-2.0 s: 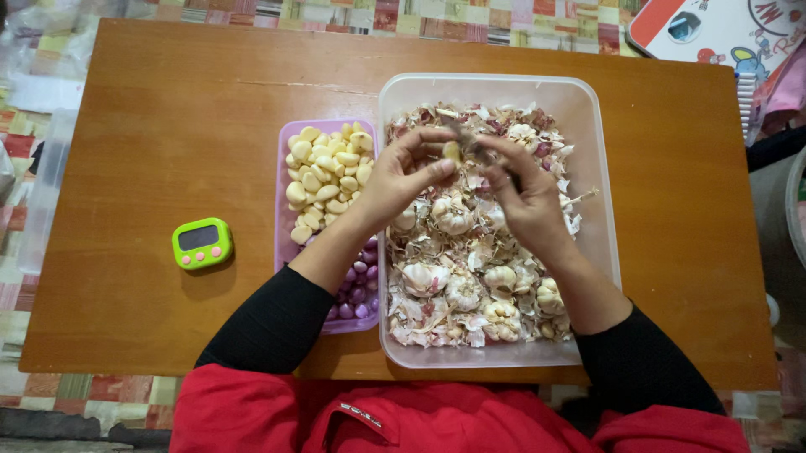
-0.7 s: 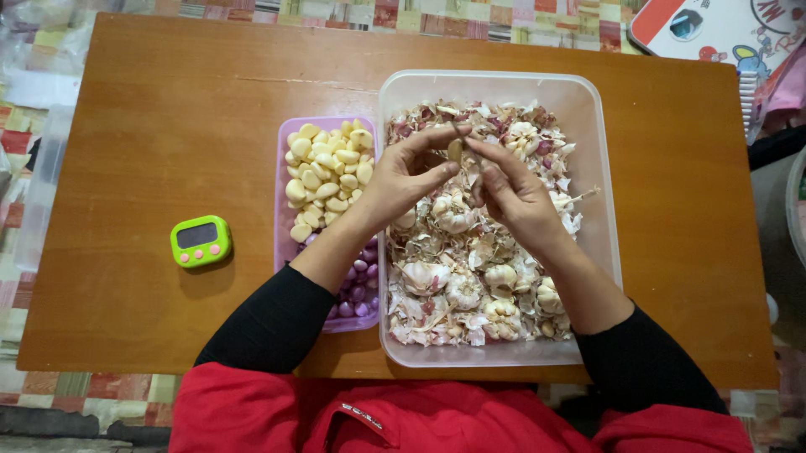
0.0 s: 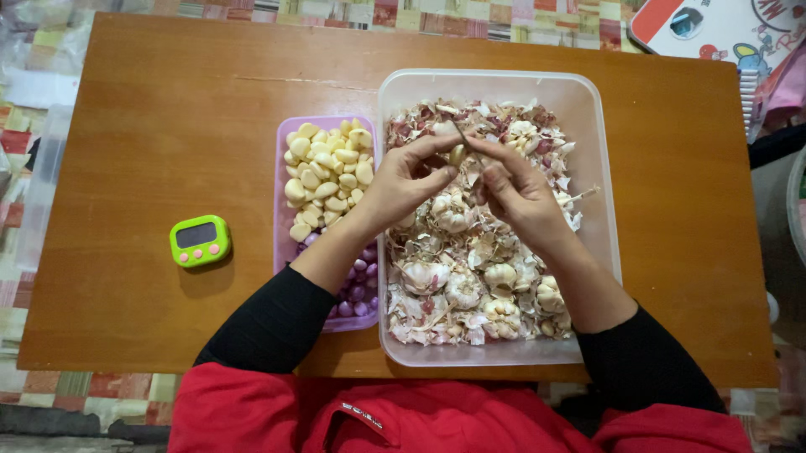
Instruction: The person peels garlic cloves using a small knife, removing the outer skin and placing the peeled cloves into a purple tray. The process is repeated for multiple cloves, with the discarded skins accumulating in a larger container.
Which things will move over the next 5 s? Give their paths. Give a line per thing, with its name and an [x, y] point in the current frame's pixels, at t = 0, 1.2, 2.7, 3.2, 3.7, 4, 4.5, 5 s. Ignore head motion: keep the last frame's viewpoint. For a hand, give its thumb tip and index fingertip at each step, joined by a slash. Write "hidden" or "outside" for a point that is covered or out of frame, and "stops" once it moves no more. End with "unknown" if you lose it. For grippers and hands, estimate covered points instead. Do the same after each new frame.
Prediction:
small knife: [467, 145] [489, 135] [455, 155] [457, 160] [453, 168] [472, 145] [452, 164] [455, 160]
garlic clove: [457, 155] [443, 141] [449, 154] [453, 151] [454, 158] [450, 153] [444, 142] [446, 143]
left hand: [454, 173]/[465, 137] [447, 154]/[451, 123] [452, 170]/[462, 133] [449, 171]/[457, 140] [450, 169]/[461, 151] [444, 159]/[456, 136] [434, 150]/[436, 130] [439, 153]/[440, 130]
right hand: [486, 169]/[469, 142] [504, 156]/[487, 130] [469, 181]/[458, 146] [472, 181]/[468, 146] [471, 187]/[465, 151] [489, 169]/[472, 145] [469, 185]/[465, 142] [469, 183]/[464, 139]

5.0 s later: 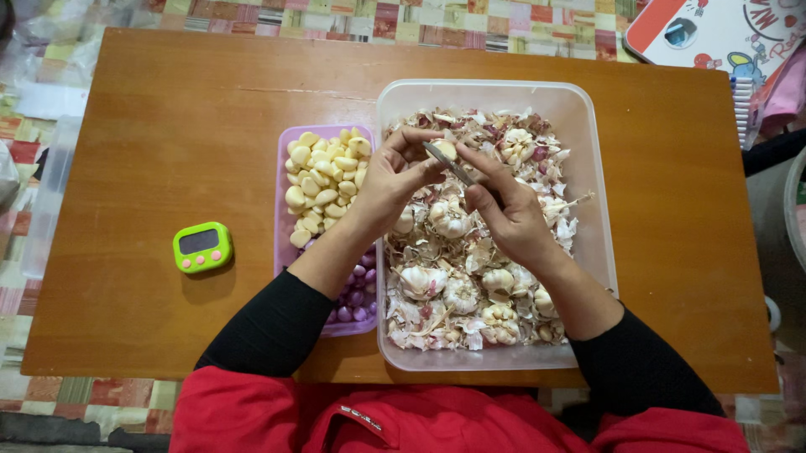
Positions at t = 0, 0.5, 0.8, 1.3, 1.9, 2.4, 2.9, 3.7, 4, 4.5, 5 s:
small knife: [453, 167] [458, 165] [459, 167] [461, 158] [514, 123] [457, 165] [451, 174] [460, 156] [485, 150] [460, 170] [455, 184]
left hand: [437, 160]/[439, 139] [442, 167]/[435, 147] [443, 170]/[442, 146] [440, 167]/[448, 144] [450, 171]/[463, 148] [446, 165]/[448, 140] [446, 179]/[450, 148] [446, 173]/[457, 149] [443, 165]/[450, 138] [444, 167]/[452, 136] [441, 163]/[450, 129]
right hand: [467, 190]/[462, 147] [470, 186]/[465, 152] [473, 190]/[467, 155] [480, 186]/[465, 162] [525, 154]/[517, 126] [476, 189]/[465, 159] [468, 193]/[463, 156] [479, 182]/[466, 156] [498, 167]/[485, 143] [480, 191]/[474, 143] [474, 204]/[453, 183]

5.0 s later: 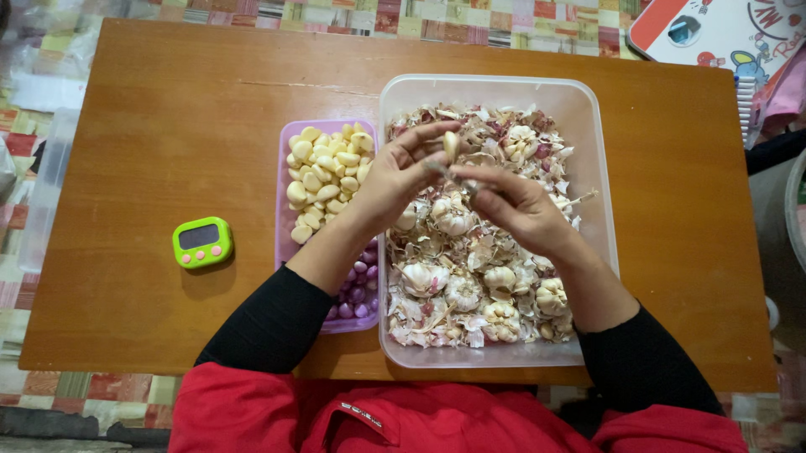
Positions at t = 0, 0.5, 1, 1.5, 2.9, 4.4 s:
small knife: [458, 180] [458, 171] [458, 175] [459, 167] [462, 154] [464, 162]
left hand: [445, 159]/[453, 124] [440, 157]/[444, 132] [442, 164]/[441, 151] [439, 161]/[446, 138] [454, 172]/[461, 130] [452, 165]/[458, 132]
right hand: [478, 200]/[456, 179] [477, 194]/[468, 154] [471, 195]/[464, 156] [475, 189]/[464, 158] [479, 180]/[464, 148] [480, 184]/[467, 146]

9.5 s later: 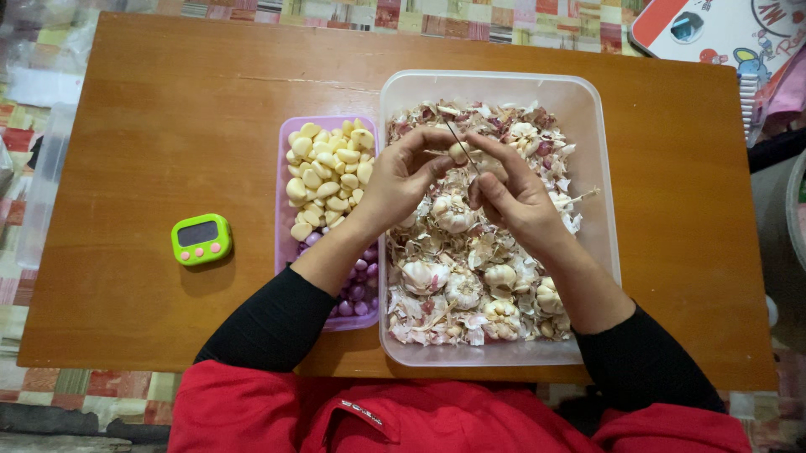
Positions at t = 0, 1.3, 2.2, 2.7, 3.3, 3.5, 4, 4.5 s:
small knife: [467, 152] [481, 135] [505, 122] [511, 122] [505, 129] [486, 137] [476, 143] [509, 133]
garlic clove: [458, 152] [300, 114] hidden hidden hidden hidden hidden hidden
garlic bulb with stem: [453, 213] [453, 213] [453, 213] [455, 217] [450, 187] [447, 173] [441, 139] [477, 157]
left hand: [449, 160]/[456, 140] [307, 120]/[301, 92] [379, 130]/[388, 118] [447, 225]/[464, 197] [464, 182]/[458, 164] [456, 176]/[448, 160] [456, 169]/[463, 140] [461, 165]/[465, 134]
right hand: [485, 178]/[473, 139] [497, 163]/[478, 144] [516, 153]/[515, 141] [520, 152]/[519, 138] [515, 154]/[517, 129] [501, 166]/[502, 139] [491, 169]/[487, 145] [483, 166]/[486, 144]

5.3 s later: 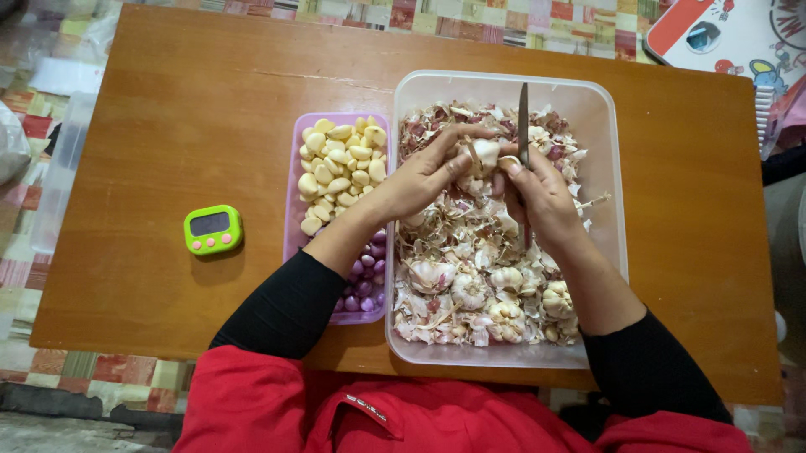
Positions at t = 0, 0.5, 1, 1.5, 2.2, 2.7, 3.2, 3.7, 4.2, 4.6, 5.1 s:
small knife: [524, 133] [528, 133] [533, 130] [507, 142] [475, 152] [528, 111] [470, 154] [472, 141] [472, 156] [463, 153] [462, 148]
garlic bulb with stem: [485, 155] [458, 122] [469, 132] [481, 142] [462, 142] [461, 143] [461, 141] [465, 149] [459, 142] [457, 135] [453, 137]
left hand: [471, 159]/[488, 137] [438, 128]/[455, 102] [458, 143]/[469, 112] [475, 165]/[482, 128] [476, 161]/[459, 127] [472, 161]/[460, 126] [474, 171]/[476, 105] [481, 179]/[482, 119] [467, 171]/[470, 97] [460, 168]/[461, 105] [464, 165]/[453, 113]
right hand: [513, 164]/[494, 152] [508, 166]/[507, 147] [511, 161]/[506, 143] [490, 172]/[494, 147] [493, 176]/[495, 129] [534, 144]/[524, 116] [486, 177]/[493, 130] [492, 170]/[487, 146] [489, 176]/[486, 137] [480, 178]/[475, 141] [483, 177]/[472, 141]

